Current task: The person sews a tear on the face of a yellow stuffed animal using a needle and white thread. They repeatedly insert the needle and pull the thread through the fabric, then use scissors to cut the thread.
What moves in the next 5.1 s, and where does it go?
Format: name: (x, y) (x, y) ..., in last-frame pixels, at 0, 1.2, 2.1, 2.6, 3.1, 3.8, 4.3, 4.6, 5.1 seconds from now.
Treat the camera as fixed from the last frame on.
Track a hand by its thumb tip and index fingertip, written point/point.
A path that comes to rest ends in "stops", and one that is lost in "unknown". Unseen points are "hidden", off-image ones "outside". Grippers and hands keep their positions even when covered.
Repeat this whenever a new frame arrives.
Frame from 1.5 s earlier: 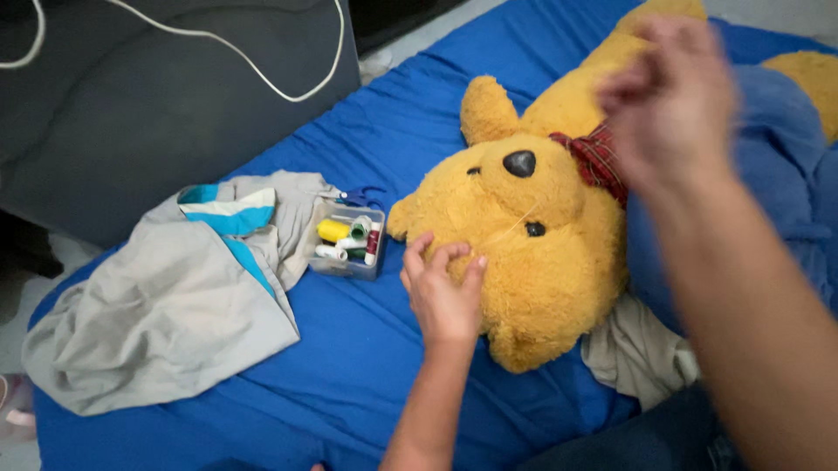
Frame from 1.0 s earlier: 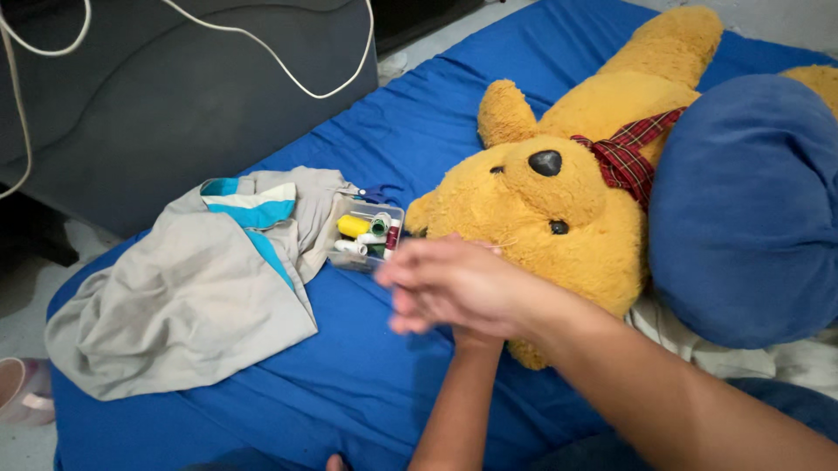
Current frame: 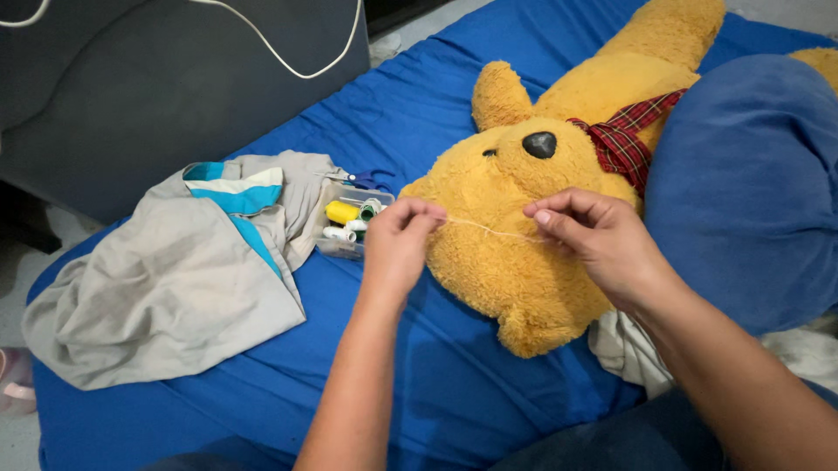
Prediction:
sewing needle with white thread: (526, 225) (497, 238) (482, 235) (477, 221) (498, 149) (489, 201) (481, 212) (479, 214) (490, 140)
left hand: (434, 214)/(442, 212) (477, 238)/(469, 239) (479, 243)/(473, 241) (478, 250)/(475, 248) (432, 214)/(440, 219) (461, 202)/(459, 208) (450, 200)/(446, 209) stops
right hand: (543, 217)/(531, 215) (508, 244)/(514, 238) (489, 232)/(490, 213) (481, 213)/(483, 211) (501, 143)/(504, 147) (513, 201)/(499, 196) (499, 219)/(490, 213) (484, 228)/(482, 214) (508, 127)/(505, 133)

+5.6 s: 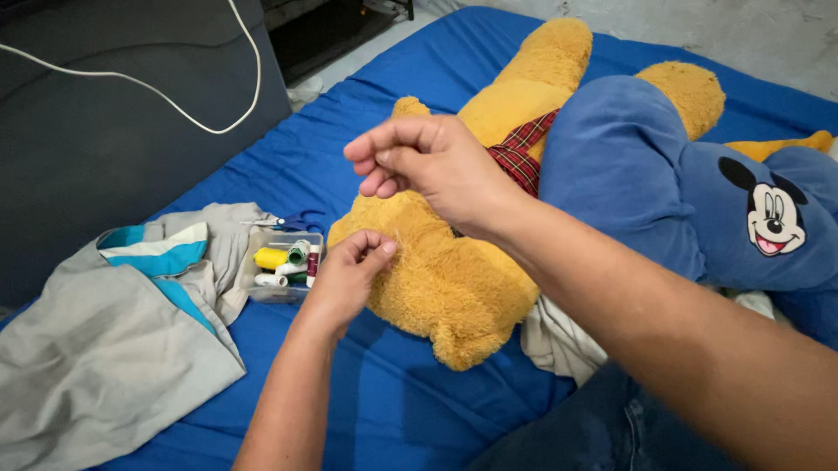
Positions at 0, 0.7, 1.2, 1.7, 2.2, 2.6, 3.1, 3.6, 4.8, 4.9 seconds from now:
blue-handled scissors: (291, 224) (291, 224) (291, 224) (291, 224) (291, 224) (291, 224) (291, 224) (295, 204) (300, 168) (297, 151)
sewing needle with white thread: (369, 162) (372, 132) (436, 12) (492, 116) (472, 191) (405, 236) (383, 238) (388, 233) stops
left hand: (393, 245)/(396, 252) (398, 237)/(399, 241) (406, 226)/(416, 240) (385, 202)/(379, 231) (386, 209)/(383, 242) (328, 205)/(339, 216) (321, 220)/(331, 223) (294, 208)/(293, 200) (297, 173)/(297, 168) (298, 158)/(297, 149)
right hand: (380, 154)/(358, 154) (372, 126)/(362, 139) (442, 9)/(418, 22) (487, 126)/(475, 133) (477, 182)/(469, 179) (414, 238)/(413, 226) (391, 254)/(390, 222) (403, 199)/(409, 180) (404, 197)/(403, 178) (405, 193)/(405, 177)

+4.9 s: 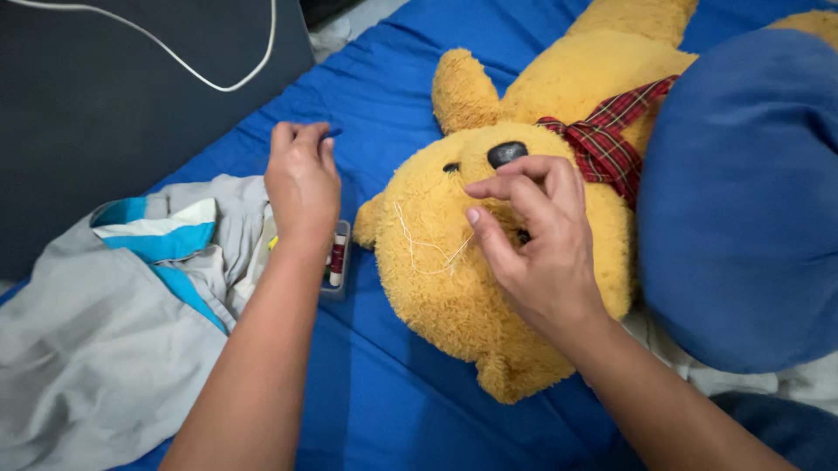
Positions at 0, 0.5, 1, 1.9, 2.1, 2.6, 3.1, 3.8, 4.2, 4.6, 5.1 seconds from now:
blue-handled scissors: (327, 133) (463, 206) (473, 256) (514, 260) (524, 268) (520, 305) (498, 365) (468, 333) (466, 322) (473, 333) (508, 276)
sewing needle with white thread: (435, 253) (435, 253) (435, 253) hidden hidden (422, 245) (426, 235) (416, 225) (417, 228) (399, 244) (388, 263)
left hand: (328, 142)/(328, 129) (472, 262)/(478, 235) (450, 216)/(413, 185) (522, 253)/(507, 262) (521, 255)/(503, 258) (445, 284)/(437, 271) (408, 249)/(404, 257) (403, 245)/(407, 256) (404, 248)/(408, 258) (385, 249)/(392, 257) (365, 276)/(374, 284)
right hand: (473, 215)/(475, 193) (537, 211)/(524, 194) (534, 249)/(529, 225) (514, 315)/(501, 227) (513, 313)/(509, 247) (504, 339)/(492, 322) (538, 337)/(485, 385) (502, 298)/(457, 353) (499, 287)/(456, 343) (499, 317)/(457, 346) (520, 291)/(515, 217)

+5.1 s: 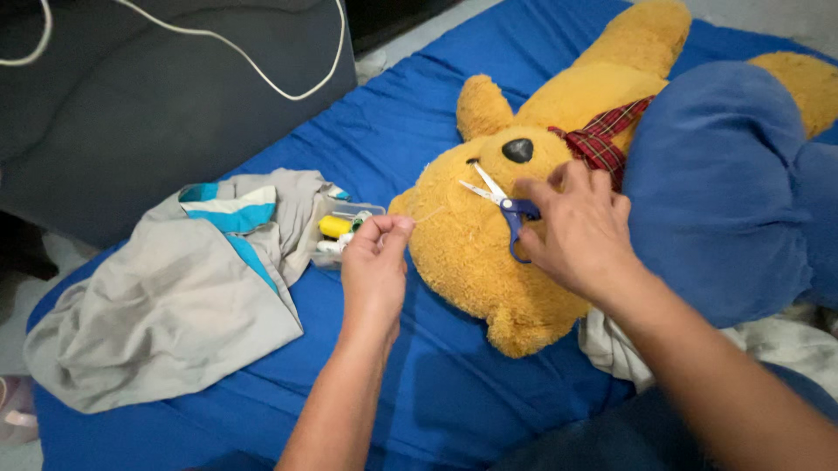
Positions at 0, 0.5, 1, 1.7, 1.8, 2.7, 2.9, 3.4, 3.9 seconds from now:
blue-handled scissors: (511, 208) (492, 218) stops
sewing needle with white thread: (419, 220) (422, 222) (421, 206) (380, 187) (381, 185) (526, 78) (445, 146) (382, 232) (372, 225)
left hand: (406, 219)/(411, 228) (411, 234)/(415, 241) (382, 241)/(383, 240) (365, 239)/(366, 233) (366, 238)/(366, 236) (343, 252)/(346, 260) (340, 240)/(351, 246) (351, 230)/(363, 225) (355, 225)/(365, 222)
right hand: (520, 233)/(516, 178) (436, 214)/(429, 217) (441, 177)/(440, 183) (373, 210)/(371, 214) (375, 205)/(374, 211) (510, 88)/(505, 94) (458, 148)/(452, 148) (391, 231)/(388, 230) (385, 229)/(379, 233)

